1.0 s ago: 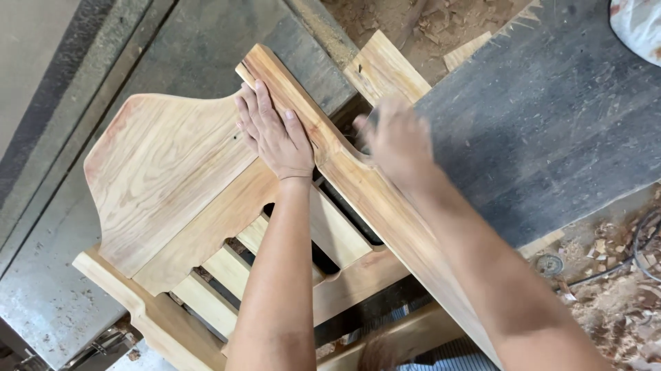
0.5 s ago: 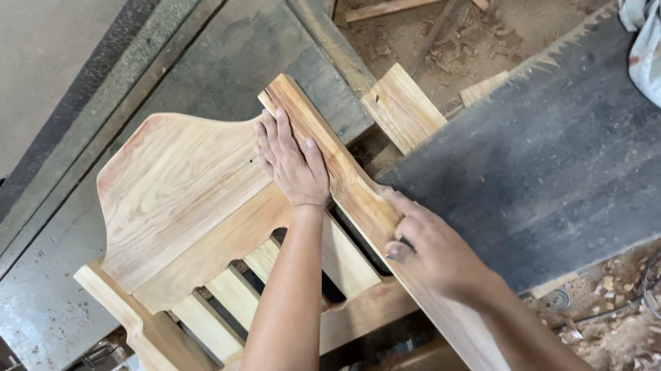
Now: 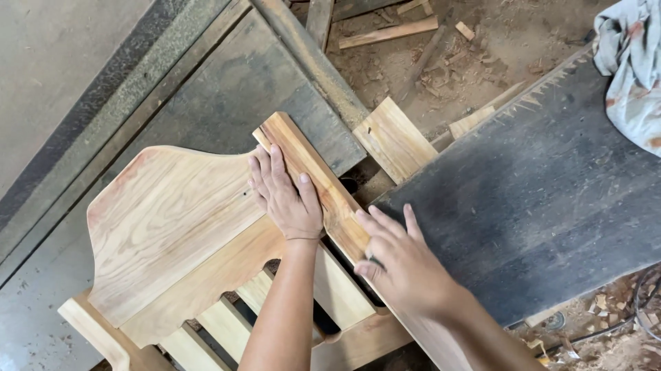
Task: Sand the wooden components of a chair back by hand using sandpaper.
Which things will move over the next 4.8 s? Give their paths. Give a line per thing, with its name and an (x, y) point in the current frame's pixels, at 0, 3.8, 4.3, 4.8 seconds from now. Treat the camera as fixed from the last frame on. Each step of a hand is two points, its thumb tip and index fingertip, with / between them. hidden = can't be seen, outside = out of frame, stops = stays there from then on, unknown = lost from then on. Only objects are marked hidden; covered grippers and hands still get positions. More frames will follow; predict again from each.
small folded dark gray sandpaper: (376, 264) (474, 281) stops

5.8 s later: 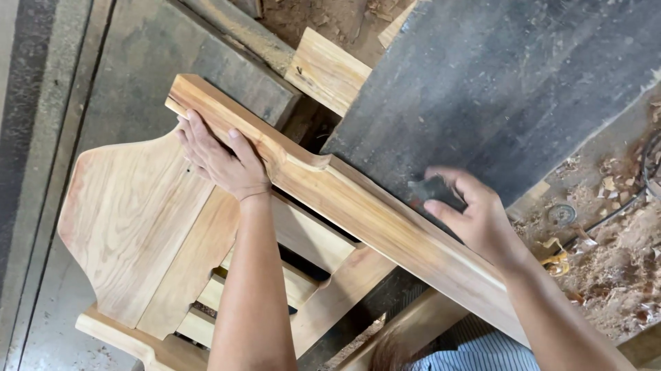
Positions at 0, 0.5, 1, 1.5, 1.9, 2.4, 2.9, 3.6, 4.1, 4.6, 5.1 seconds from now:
small folded dark gray sandpaper: (435, 193) (452, 260) (334, 234) (625, 299) (651, 312) outside (651, 304) (638, 295) (623, 295) (613, 300) (490, 270)
left hand: (233, 130)/(190, 113) (231, 125)/(188, 109) (230, 114)/(183, 96) (217, 106)/(175, 89) (387, 179)/(375, 172) outside/(631, 348) (481, 238)/(448, 226) (455, 243)/(427, 258) (507, 270)/(479, 275) (437, 239)/(427, 226) (256, 129)/(220, 119)
right hand: (430, 202)/(443, 159) (454, 263)/(455, 234) (349, 248)/(327, 220) (620, 284)/(618, 279) (655, 302)/(656, 303) outside (660, 289)/outside (649, 286)/(652, 287) (636, 290)/(637, 288) (624, 293)/(622, 291) (489, 275)/(485, 256)

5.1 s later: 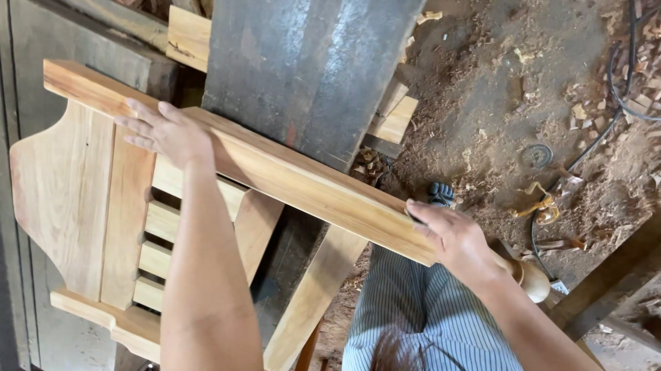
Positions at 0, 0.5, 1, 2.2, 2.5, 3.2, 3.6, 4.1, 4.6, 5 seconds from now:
small folded dark gray sandpaper: (416, 217) (299, 165) hidden (597, 234) (577, 240) (580, 235) (585, 236) (594, 240) (623, 256) (594, 251)
left hand: (163, 102)/(127, 98) (178, 87)/(157, 79) (178, 82)/(161, 73) (292, 118)/(279, 100) (471, 230)/(471, 218) (430, 200)/(412, 213) (508, 231)/(475, 234) (510, 257)/(527, 223) (506, 249)/(515, 231) (525, 266)/(478, 251)
right hand: (420, 223)/(415, 204) (320, 184)/(299, 157) (358, 207)/(330, 180) (581, 254)/(577, 233) (584, 249)/(588, 230) (582, 243)/(583, 224) (587, 240)/(590, 225) (597, 245)/(599, 232) (630, 260)/(634, 247) (599, 253)/(601, 237)

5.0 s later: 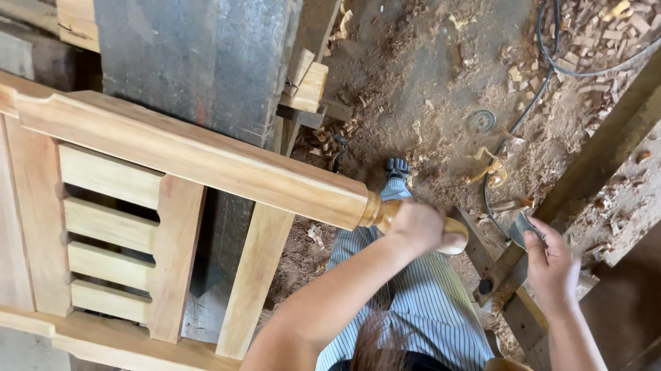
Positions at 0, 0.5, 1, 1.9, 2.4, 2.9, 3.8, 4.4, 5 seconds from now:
small folded dark gray sandpaper: (524, 232) (519, 227) (503, 212) (399, 186) (393, 175) (382, 169) (509, 192) (507, 185) (506, 168)
left hand: (459, 249)/(421, 237) (416, 252)/(415, 230) (382, 236)/(397, 211) (369, 193)/(347, 177) (365, 186)/(345, 173) (365, 189)/(341, 173) (405, 204)/(400, 162) (407, 253)/(413, 212) (440, 237)/(422, 201)
right hand: (527, 234)/(529, 219) (521, 229)/(522, 214) (506, 217)/(504, 201) (377, 186)/(381, 172) (369, 179)/(381, 166) (365, 174)/(372, 160) (498, 169)/(498, 162) (501, 158)/(499, 152) (500, 146)/(508, 130)

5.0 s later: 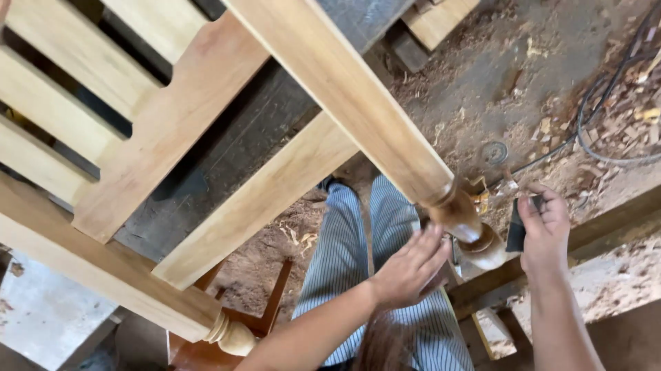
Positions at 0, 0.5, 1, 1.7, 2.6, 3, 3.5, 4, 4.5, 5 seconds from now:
small folded dark gray sandpaper: (519, 224) (430, 187) (426, 161) (435, 165) (455, 237) (440, 233) (412, 243) (411, 241) (358, 203) (355, 175)
left hand: (442, 274)/(437, 230) (297, 202)/(242, 161) (291, 188)/(254, 149) (338, 215)/(330, 193) (426, 178)/(413, 152) (405, 228)/(402, 196) (245, 210)/(201, 209) (354, 204)/(351, 180) (265, 235)/(228, 235) (247, 232)/(274, 207)
right hand: (524, 200)/(531, 188) (413, 188)/(433, 166) (409, 156)/(429, 144) (418, 164)/(439, 151) (445, 230)/(455, 222) (439, 226)/(446, 224) (411, 229)/(417, 226) (412, 229)/(417, 225) (360, 203)/(367, 202) (350, 159)/(358, 157)

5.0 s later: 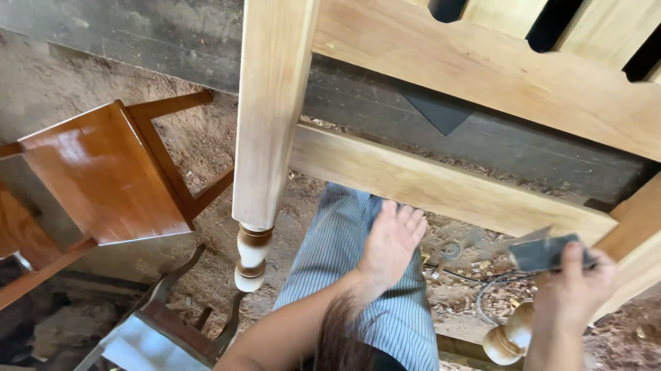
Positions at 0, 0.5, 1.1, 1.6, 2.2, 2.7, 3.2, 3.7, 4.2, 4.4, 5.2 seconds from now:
small folded dark gray sandpaper: (545, 254) (545, 262) (304, 175) (550, 250) (362, 188) (394, 196) (467, 220) (341, 185) (532, 245) (500, 239) (335, 188)
left hand: (384, 201)/(402, 194) (250, 196)/(219, 191) (250, 188)/(224, 165) (245, 182)/(218, 163) (249, 185)/(224, 164) (242, 188)/(217, 167) (246, 184)/(223, 163) (258, 193)/(222, 166) (289, 167)/(299, 166) (285, 166)/(300, 171) (257, 220)/(275, 202)
right hand: (572, 244)/(577, 248) (576, 270)/(566, 249) (317, 174)/(318, 170) (556, 244)/(556, 228) (384, 181)/(373, 170) (415, 192)/(405, 179) (479, 207)/(466, 191) (364, 177)/(356, 168) (552, 244)/(540, 231) (533, 238)/(520, 225) (360, 162)/(343, 160)

